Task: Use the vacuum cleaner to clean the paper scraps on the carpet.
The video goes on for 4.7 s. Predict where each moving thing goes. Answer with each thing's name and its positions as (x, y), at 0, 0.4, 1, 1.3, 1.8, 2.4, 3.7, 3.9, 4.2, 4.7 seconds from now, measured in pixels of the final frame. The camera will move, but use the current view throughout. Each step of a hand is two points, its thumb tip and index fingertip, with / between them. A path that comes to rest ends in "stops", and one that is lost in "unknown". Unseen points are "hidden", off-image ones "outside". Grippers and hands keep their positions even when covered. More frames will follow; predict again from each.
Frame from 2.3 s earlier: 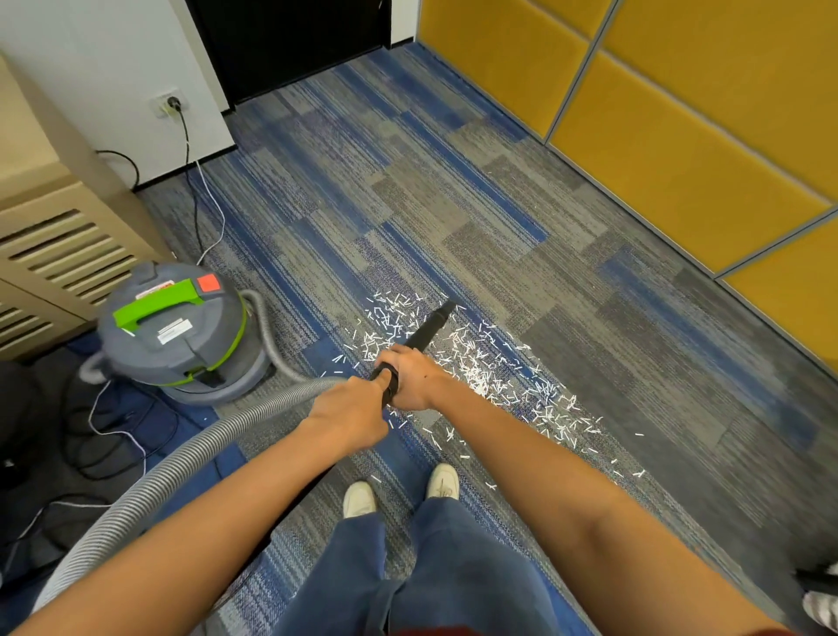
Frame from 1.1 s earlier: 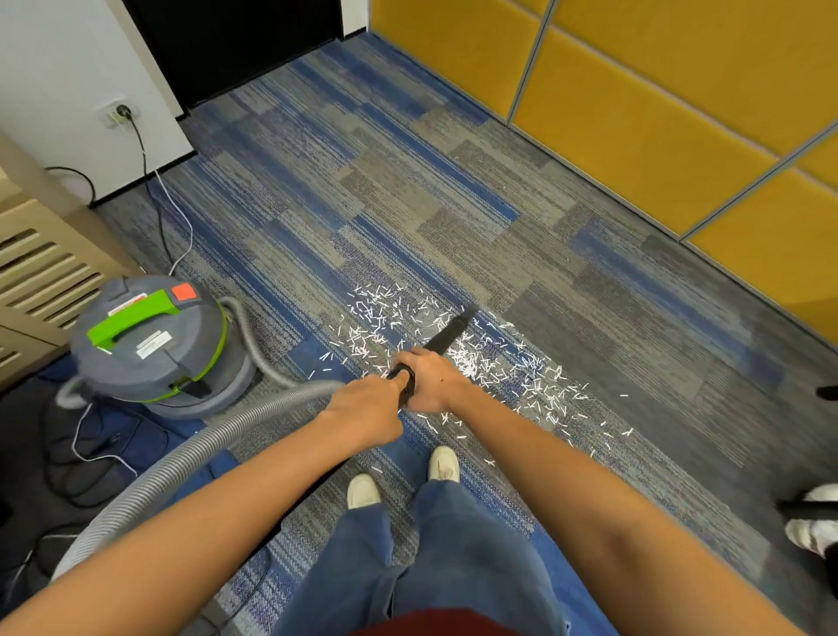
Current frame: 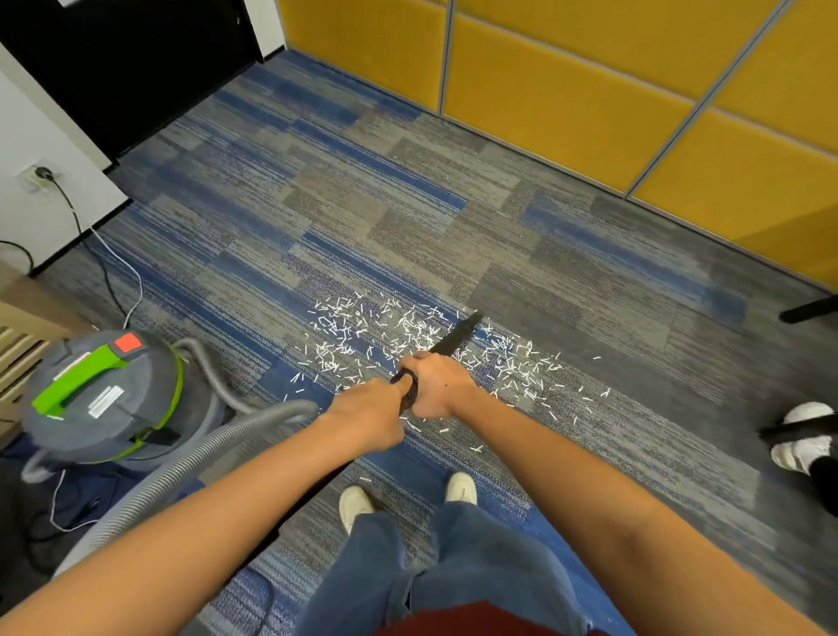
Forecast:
black vacuum wand with nozzle and gray hose: (409, 384) (404, 390) (420, 404) (415, 407) (416, 423) (442, 429) (496, 435) (505, 426) (512, 430) (497, 432)
left hand: (390, 420)/(413, 377) (383, 430)/(405, 376) (399, 439)/(424, 388) (392, 444)/(416, 394) (390, 461)/(421, 410) (416, 464)/(447, 414) (473, 467)/(504, 420) (489, 459)/(514, 412) (492, 457)/(523, 416) (471, 464)/(507, 421)
right hand: (411, 399)/(402, 381) (404, 405)/(397, 391) (420, 418)/(412, 399) (414, 420)/(408, 402) (415, 437)/(411, 412) (434, 441)/(435, 418) (483, 449)/(483, 424) (492, 436)/(491, 409) (498, 441)/(499, 417) (480, 446)/(483, 418)

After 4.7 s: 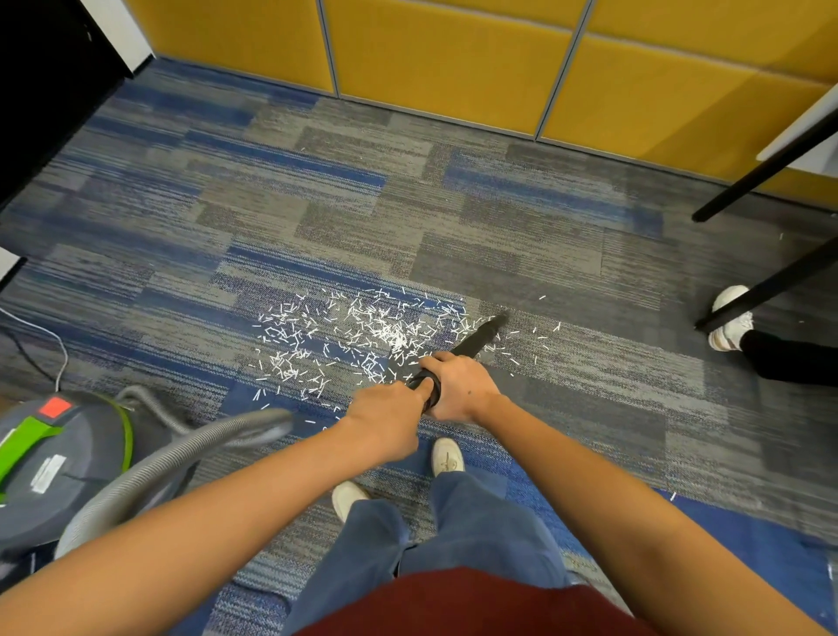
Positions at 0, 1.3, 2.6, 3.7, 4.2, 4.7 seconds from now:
black vacuum wand with nozzle and gray hose: (429, 384) (497, 354) (516, 337) (456, 416) (441, 406) (391, 407)
left hand: (404, 419)/(432, 370) (471, 372)/(500, 340) (505, 358)/(524, 323) (424, 447)/(460, 405) (403, 424)/(448, 393) (353, 438)/(389, 393)
right hand: (421, 403)/(420, 376) (484, 370)/(481, 347) (503, 354)/(500, 326) (448, 430)/(451, 396) (430, 421)/(438, 391) (386, 421)/(389, 392)

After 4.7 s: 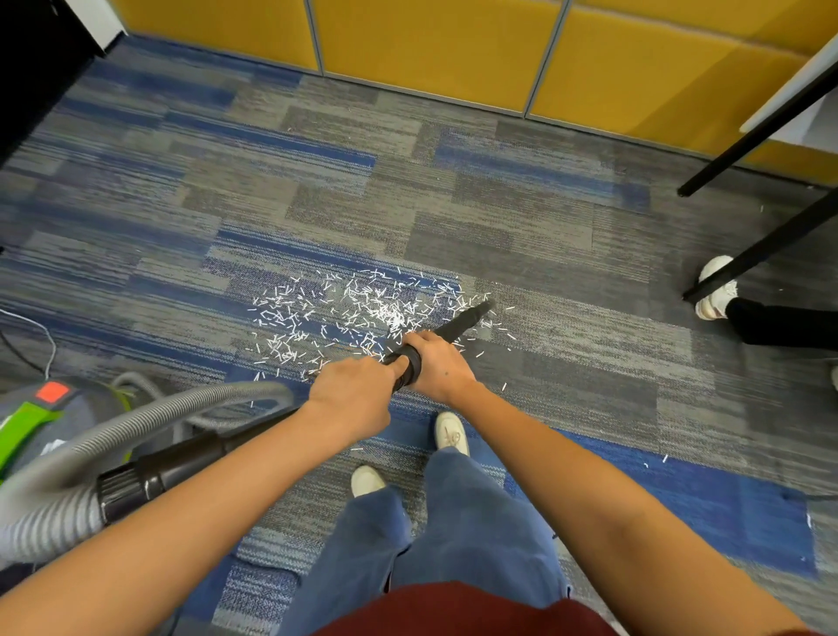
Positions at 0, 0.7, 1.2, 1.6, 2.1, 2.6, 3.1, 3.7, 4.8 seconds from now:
black vacuum wand with nozzle and gray hose: (409, 363) (456, 339) (476, 336) (470, 314) (449, 296) (503, 221) (434, 228) (367, 210) (375, 211)
left hand: (377, 388)/(409, 346) (462, 376)/(456, 329) (509, 365)/(479, 351) (509, 326)/(475, 314) (478, 292)/(418, 286) (543, 213)/(509, 212) (428, 247)/(413, 212) (371, 222)/(365, 208) (377, 225)/(371, 215)
right hand: (401, 380)/(402, 353) (463, 346)/(440, 315) (451, 346)/(462, 318) (440, 325)/(434, 292) (413, 301)/(410, 284) (480, 234)/(467, 220) (466, 220)/(444, 213) (401, 196)/(377, 191) (410, 194)/(382, 188)

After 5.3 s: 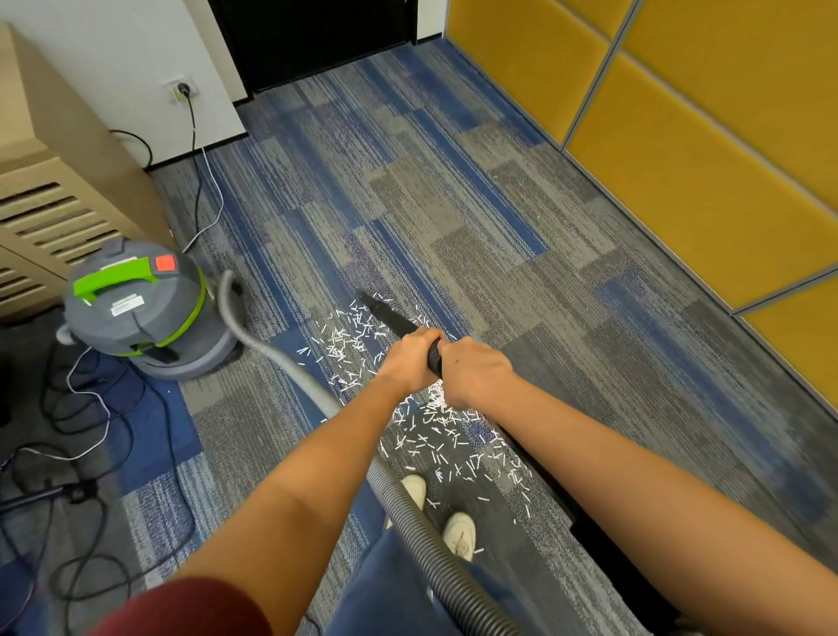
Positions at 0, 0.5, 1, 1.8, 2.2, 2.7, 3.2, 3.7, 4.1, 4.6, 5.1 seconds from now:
black vacuum wand with nozzle and gray hose: (435, 357) (403, 406) (404, 444) (436, 450) (435, 438) (435, 413) (433, 403) (419, 403) (474, 394) (468, 432) (473, 461)
left hand: (434, 365)/(442, 348) (407, 417)/(406, 394) (411, 453)/(404, 423) (435, 457)/(430, 428) (430, 440)/(431, 414) (433, 419)/(436, 397) (430, 406)/(439, 383) (417, 402)/(424, 387) (474, 400)/(482, 383) (469, 438)/(468, 413) (469, 470)/(469, 437)
right hand: (462, 385)/(453, 351) (434, 443)/(418, 400) (445, 480)/(421, 436) (485, 489)/(456, 441) (475, 471)/(451, 423) (472, 451)/(451, 405) (466, 437)/(451, 392) (454, 430)/(438, 390) (505, 428)/(493, 389) (505, 478)/(486, 429) (516, 512)/(490, 459)

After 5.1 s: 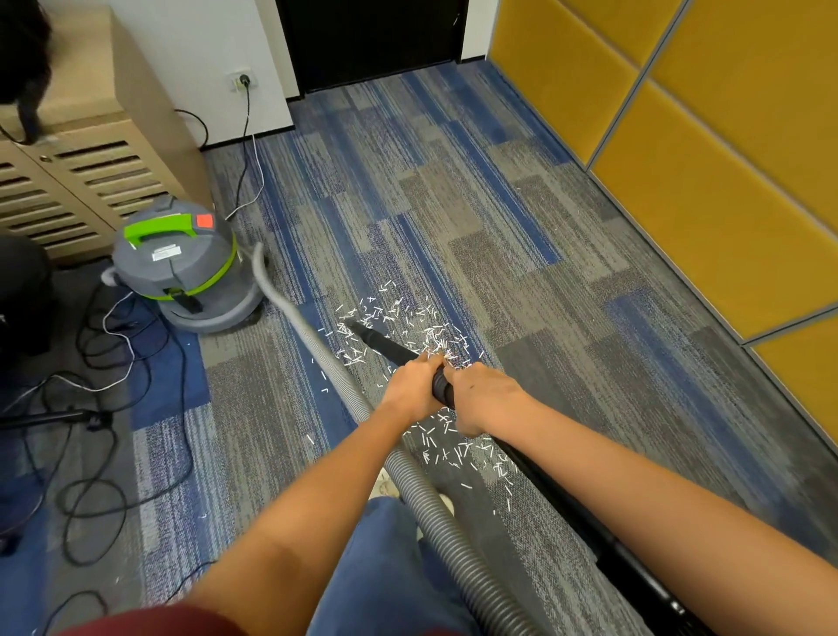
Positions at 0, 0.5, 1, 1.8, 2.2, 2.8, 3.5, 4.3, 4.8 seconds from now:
black vacuum wand with nozzle and gray hose: (443, 386) (455, 411) (441, 406) (415, 376) (388, 379) (379, 395) (417, 417) (433, 427) (447, 404)
left hand: (440, 400)/(445, 374) (453, 419)/(454, 398) (436, 414)/(444, 392) (410, 387)/(425, 366) (382, 385)/(397, 364) (381, 409)/(388, 380) (413, 419)/(429, 400) (431, 433)/(441, 414) (442, 408)/(456, 394)
right hand: (470, 418)/(456, 379) (488, 449)/(472, 405) (469, 441)/(455, 394) (428, 409)/(426, 370) (399, 407)/(396, 371) (395, 429)/(389, 393) (434, 454)/(431, 409) (458, 467)/(449, 421) (465, 439)/(463, 397)

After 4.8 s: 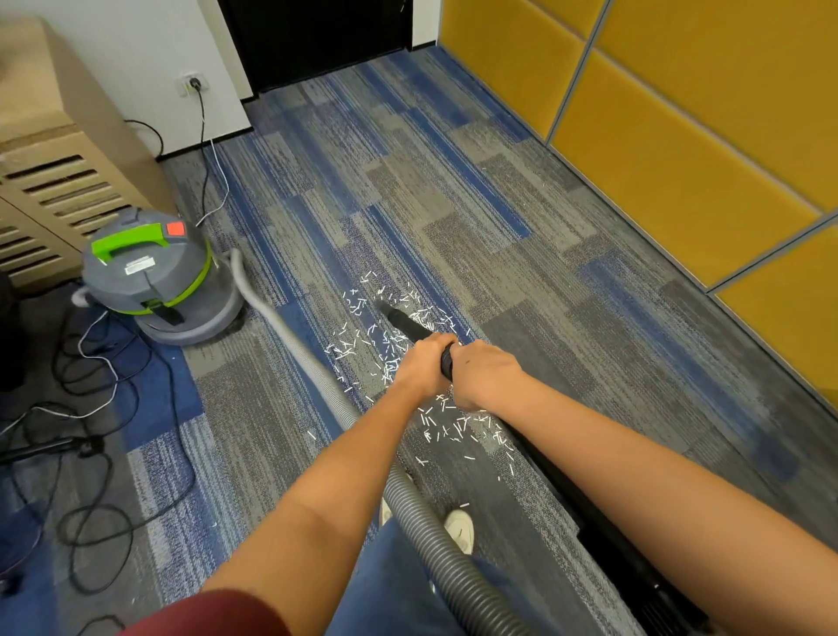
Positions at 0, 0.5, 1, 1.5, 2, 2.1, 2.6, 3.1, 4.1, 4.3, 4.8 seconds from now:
black vacuum wand with nozzle and gray hose: (448, 362) (440, 351) (439, 339) (434, 340) (445, 326) (442, 327) (442, 314) (414, 301) (402, 303) (410, 308) (392, 330)
left hand: (443, 369)/(455, 354) (437, 355)/(450, 345) (435, 348)/(447, 334) (432, 347)/(446, 333) (444, 335)/(456, 323) (441, 334)/(452, 323) (443, 322)/(456, 312) (416, 309)/(428, 298) (403, 311)/(416, 302) (411, 315)/(422, 305) (394, 341)/(405, 321)
right hand: (470, 387)/(463, 352) (463, 372)/(455, 339) (458, 359)/(451, 327) (454, 358)/(448, 329) (461, 346)/(458, 318) (458, 347)/(453, 315) (459, 331)/(456, 307) (426, 316)/(426, 293) (417, 317)/(413, 295) (423, 325)/(420, 302) (411, 352)/(407, 323)

